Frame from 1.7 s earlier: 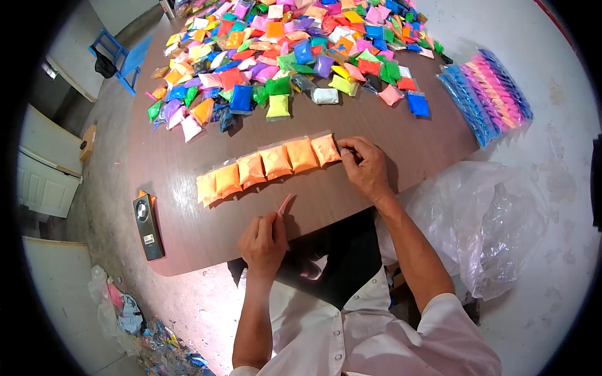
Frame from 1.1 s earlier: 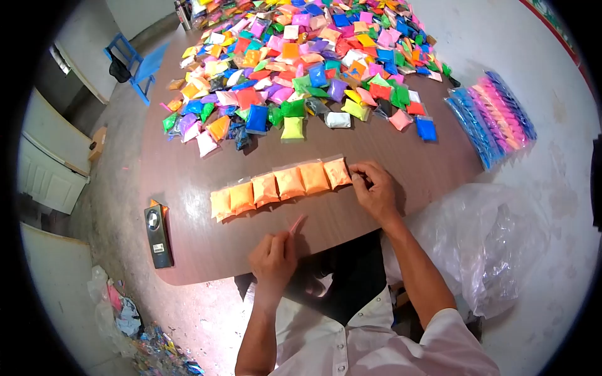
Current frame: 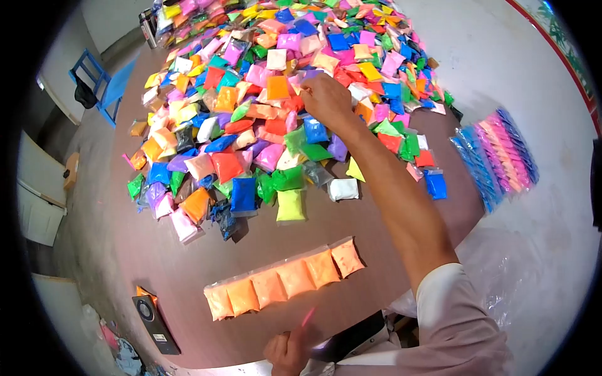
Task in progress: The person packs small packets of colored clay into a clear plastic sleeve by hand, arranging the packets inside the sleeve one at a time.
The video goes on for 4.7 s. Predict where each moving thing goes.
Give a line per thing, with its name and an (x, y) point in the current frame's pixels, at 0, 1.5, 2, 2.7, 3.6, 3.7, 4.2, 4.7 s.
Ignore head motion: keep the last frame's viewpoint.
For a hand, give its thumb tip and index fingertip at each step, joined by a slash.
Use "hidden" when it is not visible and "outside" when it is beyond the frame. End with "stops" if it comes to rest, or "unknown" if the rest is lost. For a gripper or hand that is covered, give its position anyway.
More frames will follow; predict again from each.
pink plastic clay knife: (306, 321) (234, 333) stops
orange clay packet: hidden (332, 354) (334, 366) (341, 363) (342, 359) (340, 357) stops
left hand: (304, 328)/(300, 328) (325, 357)/(321, 350) (324, 365)/(323, 363) (332, 364)/(333, 360) (343, 360)/(339, 353) (343, 359)/(335, 352) (339, 359)/(338, 357) (337, 359)/(330, 363)
right hand: (303, 93)/(305, 88) (354, 357)/(345, 344) (336, 362)/(330, 356) (343, 357)/(334, 356) (350, 350)/(339, 353) (349, 348)/(336, 350) (346, 348)/(333, 348) (341, 352)/(331, 351)

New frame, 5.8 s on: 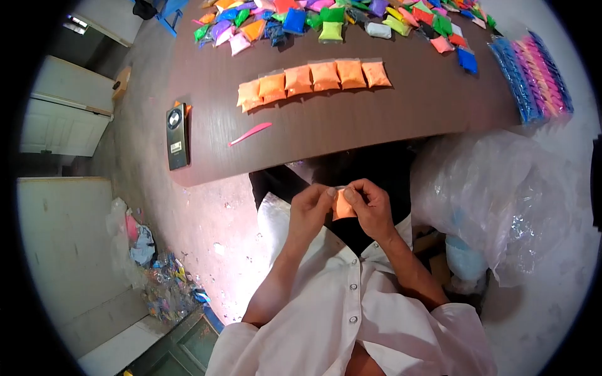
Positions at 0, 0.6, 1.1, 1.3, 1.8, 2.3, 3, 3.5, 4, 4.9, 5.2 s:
orange clay packet: (343, 203) (339, 207) (342, 211) (339, 209) (341, 206) (340, 204) (343, 208) (347, 206) (341, 215) (345, 205) (348, 218)
left hand: (332, 190)/(335, 198) (334, 193)/(335, 195) (336, 193)/(337, 196) (330, 192)/(334, 195) (330, 194)/(331, 204) (337, 201)/(335, 204) (329, 201)/(334, 207) (327, 200)/(333, 208) (328, 194)/(333, 202) (338, 204)/(337, 201) (339, 211)/(338, 212)
right hand: (347, 191)/(346, 193) (339, 205)/(342, 190) (339, 213)/(340, 203) (339, 212)/(337, 205) (345, 206)/(340, 203) (345, 205)/(342, 203) (351, 207)/(344, 205) (356, 201)/(347, 197) (344, 218)/(341, 213) (346, 202)/(344, 199) (341, 206)/(338, 205)

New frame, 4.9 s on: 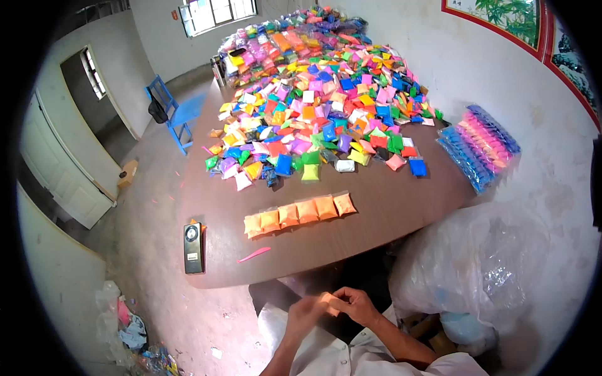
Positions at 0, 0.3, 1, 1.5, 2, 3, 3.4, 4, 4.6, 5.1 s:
orange clay packet: (330, 304) (333, 312) (318, 299) (322, 298) (318, 302) (319, 300) (317, 300) (319, 299) (316, 304) (314, 308)
left hand: (324, 302)/(324, 301) (326, 308)/(325, 309) (324, 308)/(324, 305) (325, 305)/(326, 304) (315, 305)/(315, 307) (316, 303)/(317, 304) (315, 302)/(316, 303) (319, 305)/(319, 303) (311, 304)/(312, 304) (307, 302)/(310, 304)
right hand: (331, 301)/(330, 300) (326, 303)/(324, 303) (319, 293)/(318, 296) (326, 292)/(321, 291) (321, 295)/(320, 296) (322, 293)/(321, 293) (320, 295)/(319, 292) (322, 295)/(320, 292) (319, 300)/(318, 298) (318, 305)/(316, 302)

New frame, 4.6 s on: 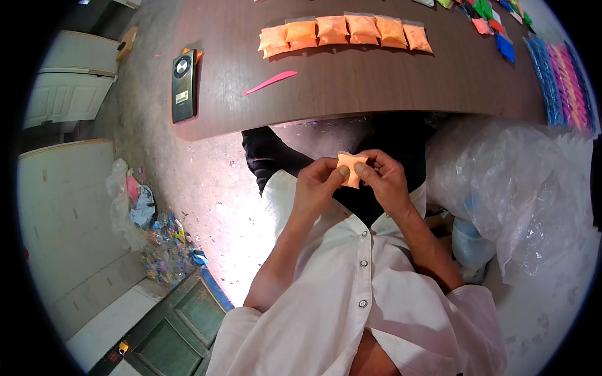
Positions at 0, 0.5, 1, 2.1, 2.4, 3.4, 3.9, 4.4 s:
orange clay packet: (351, 169) (347, 174) (351, 178) (353, 170) (358, 166) (359, 162) (356, 172) (353, 196)
left hand: (346, 168)/(345, 167) (340, 165)/(342, 166) (343, 164)/(344, 170) (350, 171)/(349, 174) (354, 176)/(355, 176) (354, 173)/(353, 177) (350, 170)/(348, 173) (342, 184)/(344, 188)
right hand: (358, 165)/(355, 161) (354, 171)/(351, 165) (358, 166)/(356, 170) (358, 168)/(356, 166) (363, 163)/(359, 159) (365, 162)/(358, 157) (362, 172)/(357, 166) (358, 197)/(352, 187)

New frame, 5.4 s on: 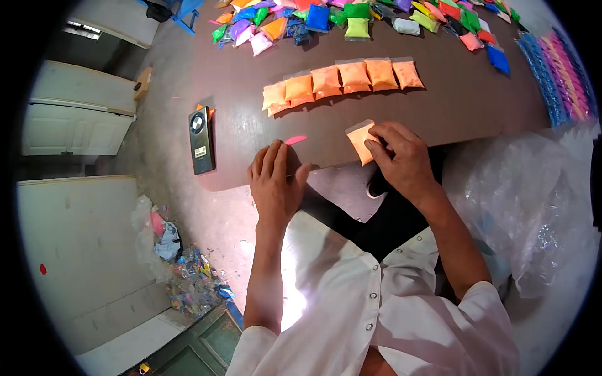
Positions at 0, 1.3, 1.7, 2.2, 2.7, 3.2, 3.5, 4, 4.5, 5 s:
pink plastic clay knife: (286, 143) (350, 145) (353, 142) (339, 139) (327, 143) (331, 144) (344, 140) (346, 130) (323, 134) (273, 137)
left hand: (299, 164)/(284, 146) (344, 150)/(344, 145) (346, 144)/(344, 142) (338, 143)/(335, 143) (324, 148)/(321, 149) (327, 150)/(323, 151) (344, 142)/(342, 141) (345, 131)/(342, 132) (318, 137)/(315, 136) (270, 141)/(268, 141)
right hand: (372, 143)/(375, 133) (371, 158)/(369, 126) (370, 157)/(370, 131) (369, 158)/(372, 137) (368, 162)/(367, 138) (371, 158)/(366, 134) (372, 159)/(367, 145) (376, 158)/(369, 148) (373, 161)/(367, 147) (354, 176)/(354, 131)

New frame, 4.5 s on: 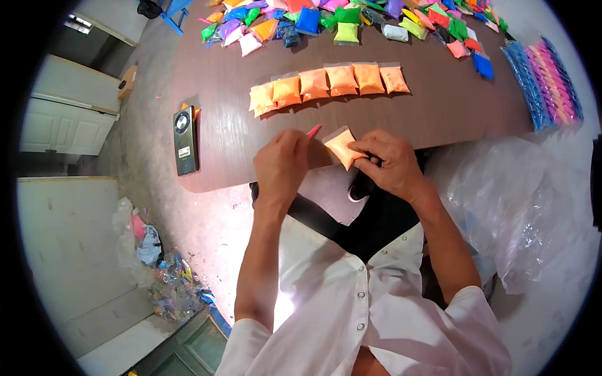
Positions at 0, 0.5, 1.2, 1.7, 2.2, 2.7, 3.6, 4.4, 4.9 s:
pink plastic clay knife: (309, 136) (258, 138) (255, 138) (255, 138) (255, 138) (256, 137) (255, 138) (256, 137) (244, 145)
orange clay packet: (344, 149) (338, 145) (333, 144) (333, 141) (332, 139) (331, 136) (332, 130) (341, 130) (354, 142)
left hand: (304, 138)/(301, 137) (255, 142)/(253, 142) (256, 144)/(251, 145) (254, 143)/(251, 143) (256, 144)/(252, 144) (257, 145)/(252, 144) (256, 144)/(251, 143) (256, 144)/(254, 141) (244, 146)/(237, 143)
right hand: (359, 163)/(353, 149) (340, 178)/(340, 133) (333, 172)/(340, 120) (329, 187)/(332, 139) (335, 186)/(328, 140) (333, 182)/(328, 136) (335, 173)/(330, 133) (344, 154)/(340, 128) (361, 163)/(360, 143)

